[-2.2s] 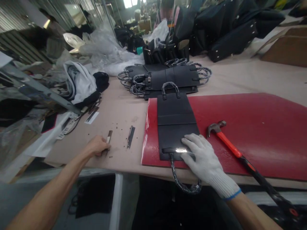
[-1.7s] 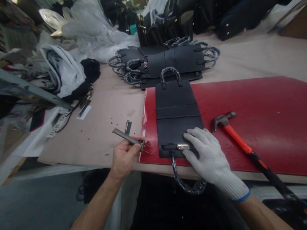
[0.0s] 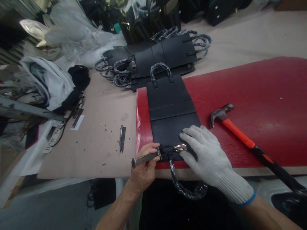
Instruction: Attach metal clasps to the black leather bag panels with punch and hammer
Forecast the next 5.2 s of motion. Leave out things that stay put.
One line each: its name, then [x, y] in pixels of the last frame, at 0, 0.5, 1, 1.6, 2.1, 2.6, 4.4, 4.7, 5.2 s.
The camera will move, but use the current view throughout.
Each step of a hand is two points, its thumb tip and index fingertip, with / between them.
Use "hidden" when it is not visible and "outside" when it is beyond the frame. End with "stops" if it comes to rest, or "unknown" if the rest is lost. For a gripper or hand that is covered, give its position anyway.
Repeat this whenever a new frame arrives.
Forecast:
two-pronged metal punch: [146, 158] [144, 159] [145, 160] [149, 160] [150, 154] [155, 147] [163, 142] [162, 144] [165, 155]
left hand: [156, 156]/[158, 151] [155, 156]/[157, 152] [155, 156]/[157, 151] [157, 155]/[160, 151] [158, 153]/[161, 149] [159, 151]/[162, 148] [162, 153]/[167, 151] [162, 152]/[166, 150] [162, 155]/[168, 152]
right hand: [183, 149]/[180, 136] [185, 148]/[181, 135] [182, 148]/[180, 135] [183, 148]/[180, 135] [184, 149]/[181, 135] [234, 145]/[235, 132] unknown

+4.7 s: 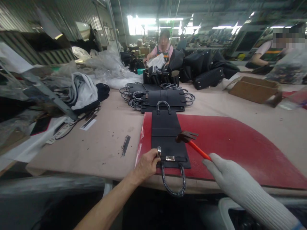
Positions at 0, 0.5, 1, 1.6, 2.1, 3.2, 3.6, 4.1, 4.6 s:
two-pronged metal punch: [159, 153] [159, 160] [149, 152] [166, 150] [167, 154] [166, 148] [168, 148] [169, 148] [171, 151]
claw hammer with orange and black handle: [209, 159] [216, 166] stops
black leather bag panel with handles: [167, 136] [167, 136] [167, 138] [167, 140] [167, 143] [164, 139] stops
left hand: [157, 159]/[161, 157] [157, 160]/[162, 158] [156, 154]/[157, 153] [173, 156]/[173, 156] [175, 159]/[173, 159] [174, 154]/[175, 154] [175, 154]/[176, 154] [177, 155]/[178, 154] [176, 158]/[179, 156]
right hand: [205, 161]/[208, 168] [186, 161]/[186, 154] [185, 169]/[188, 160] [189, 175]/[185, 177] [183, 175]/[182, 182] [180, 169]/[180, 174] [179, 171]/[179, 176] [180, 172]/[180, 179] [180, 171]/[180, 179]

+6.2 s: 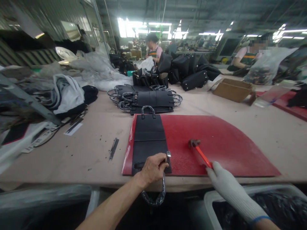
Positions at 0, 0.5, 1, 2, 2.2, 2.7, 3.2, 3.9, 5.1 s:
two-pronged metal punch: [168, 157] [167, 158] [168, 156] [167, 159] [152, 144] [100, 141] [98, 149] stops
claw hammer with orange and black handle: [210, 166] [213, 177] [260, 166] [201, 157] stops
left hand: [165, 163]/[168, 163] [165, 163]/[169, 164] [165, 163]/[168, 164] [167, 164]/[169, 163] [160, 149]/[161, 150] [101, 147]/[96, 154] [141, 166]/[143, 166] [141, 166]/[143, 168] [134, 173]/[142, 171]
right hand: [209, 167]/[208, 169] [214, 179]/[213, 185] [223, 172]/[213, 175] [169, 167]/[165, 153] [168, 167]/[166, 153] [167, 167]/[166, 153] [165, 164]/[160, 160] [166, 165]/[160, 164] [165, 170]/[160, 171]

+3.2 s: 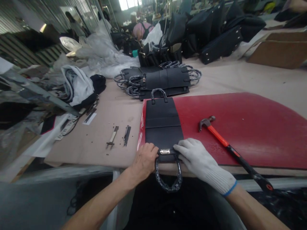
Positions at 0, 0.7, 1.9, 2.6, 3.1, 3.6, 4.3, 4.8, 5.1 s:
flat dark metal chisel punch: [128, 135] [128, 135] [128, 135] [128, 135] [128, 135] [128, 135] [128, 133] [132, 140] [132, 141]
left hand: [155, 154]/[158, 153] [155, 154]/[158, 156] [148, 160]/[156, 159] [152, 159]/[159, 157] [152, 158]/[157, 152] [124, 132]/[124, 134] [130, 136]/[126, 139] [136, 139]/[134, 140] [137, 140]/[134, 140]
right hand: [181, 152]/[176, 148] [182, 153]/[176, 152] [181, 158]/[175, 158] [177, 160]/[170, 147] [174, 154]/[170, 141] [174, 154]/[170, 142] [175, 158]/[169, 143] stops

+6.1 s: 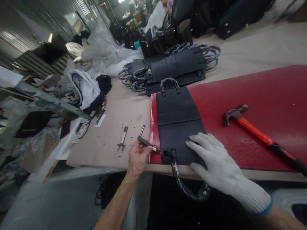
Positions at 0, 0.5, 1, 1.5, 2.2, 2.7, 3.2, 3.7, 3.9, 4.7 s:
flat dark metal chisel punch: [148, 144] [145, 143] [143, 143] [146, 145] [160, 144] [158, 142] [158, 140] [166, 143] [169, 144] [171, 145]
left hand: [153, 146]/[148, 141] [151, 140]/[144, 143] [149, 140]/[142, 140] [153, 147]/[148, 142] [166, 147]/[160, 143] [165, 141]/[159, 141] [164, 141]/[158, 137] [173, 147]/[170, 143] [177, 149]/[175, 146] [178, 149]/[176, 146]

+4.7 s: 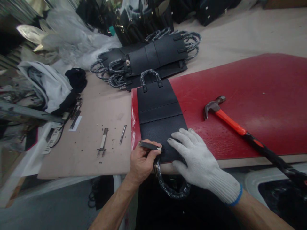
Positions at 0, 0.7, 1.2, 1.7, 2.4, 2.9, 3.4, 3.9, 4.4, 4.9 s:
claw hammer with orange and black handle: [244, 133] [244, 133] [243, 135] [247, 142] [250, 171] [243, 177] [239, 183] [232, 192] [244, 197] hidden
flat dark metal chisel punch: [150, 146] [151, 147] [153, 147] [152, 145] [155, 147] [158, 149] [157, 149] [157, 149] [160, 151] [161, 146]
left hand: [159, 149]/[157, 146] [159, 150]/[160, 147] [160, 150]/[160, 147] [159, 149]/[159, 147] [161, 149]/[162, 147] [161, 151]/[163, 148] [162, 152]/[163, 150] stops
right hand: [178, 159]/[169, 141] [189, 156]/[182, 139] [244, 143]/[249, 132] [242, 151]/[239, 140] [245, 169]/[234, 174] [234, 174]/[223, 170] unknown

